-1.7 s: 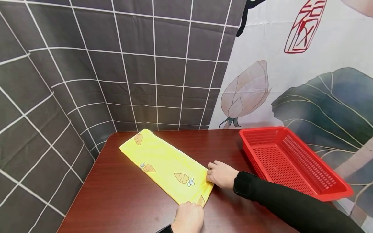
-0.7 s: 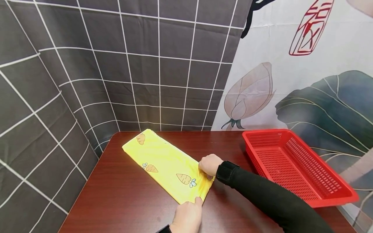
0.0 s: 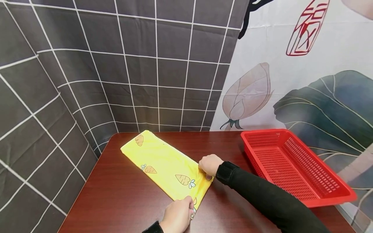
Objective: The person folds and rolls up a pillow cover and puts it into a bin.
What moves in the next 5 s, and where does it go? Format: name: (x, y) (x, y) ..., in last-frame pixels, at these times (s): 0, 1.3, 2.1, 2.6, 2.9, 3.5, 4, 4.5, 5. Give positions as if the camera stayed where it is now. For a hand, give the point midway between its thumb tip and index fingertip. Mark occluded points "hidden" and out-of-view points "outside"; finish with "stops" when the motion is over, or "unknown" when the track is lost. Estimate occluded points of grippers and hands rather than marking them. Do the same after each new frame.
left hand: (196, 211) (194, 211) (192, 211) (189, 212) (188, 211) (197, 218) (190, 215) (191, 213) (195, 215)
right hand: (208, 177) (211, 182) (212, 183) (211, 183) (212, 183) (215, 184) (216, 186) (216, 187) (212, 182)

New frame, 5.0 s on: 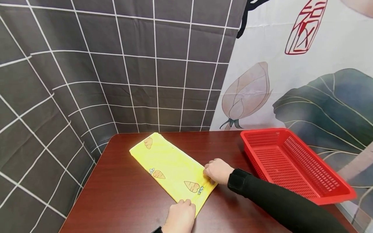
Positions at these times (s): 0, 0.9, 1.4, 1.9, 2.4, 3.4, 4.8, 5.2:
yellow carrot-print pillow cover: (173, 172) (177, 170) (181, 172) (182, 173) (181, 174) (187, 173) stops
left hand: (195, 215) (192, 214) (186, 222) (184, 220) stops
right hand: (212, 182) (221, 190) (220, 198) (219, 198) (220, 199) (218, 191) (216, 200) (217, 202)

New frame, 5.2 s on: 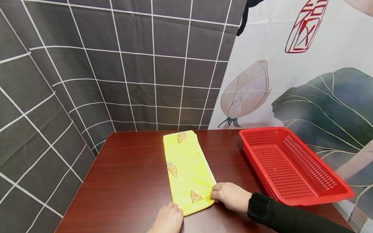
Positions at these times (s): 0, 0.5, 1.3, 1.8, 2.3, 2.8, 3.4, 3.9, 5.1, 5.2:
left hand: (180, 219) (182, 221) (180, 214) (179, 207) (178, 204) (184, 207) (177, 209) (173, 209) (173, 206) (173, 205)
right hand: (215, 202) (217, 198) (217, 196) (218, 195) (219, 195) (217, 193) (215, 201) (209, 203) (211, 198) (210, 198)

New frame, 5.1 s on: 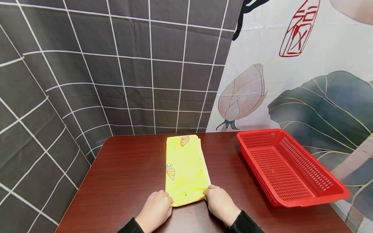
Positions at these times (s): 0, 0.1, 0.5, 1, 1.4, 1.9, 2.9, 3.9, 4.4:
left hand: (172, 209) (172, 208) (173, 203) (172, 197) (172, 194) (171, 193) (172, 195) (173, 206) (172, 201)
right hand: (209, 201) (209, 201) (209, 204) (210, 204) (212, 204) (213, 201) (211, 210) (211, 208) (210, 206)

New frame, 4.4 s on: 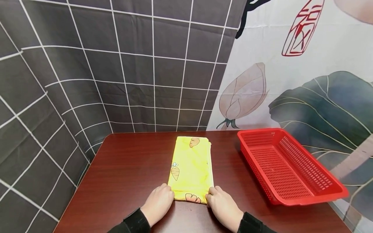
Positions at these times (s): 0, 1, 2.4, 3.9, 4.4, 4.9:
left hand: (172, 198) (172, 196) (171, 189) (176, 196) stops
right hand: (210, 204) (213, 200) (212, 201) (217, 198) stops

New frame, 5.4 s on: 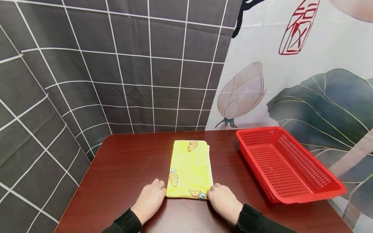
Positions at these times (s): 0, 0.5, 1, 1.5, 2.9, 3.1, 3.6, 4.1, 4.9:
left hand: (165, 195) (175, 203) (175, 201) (175, 200) (182, 202) (181, 200) (179, 197) (178, 197) (178, 204)

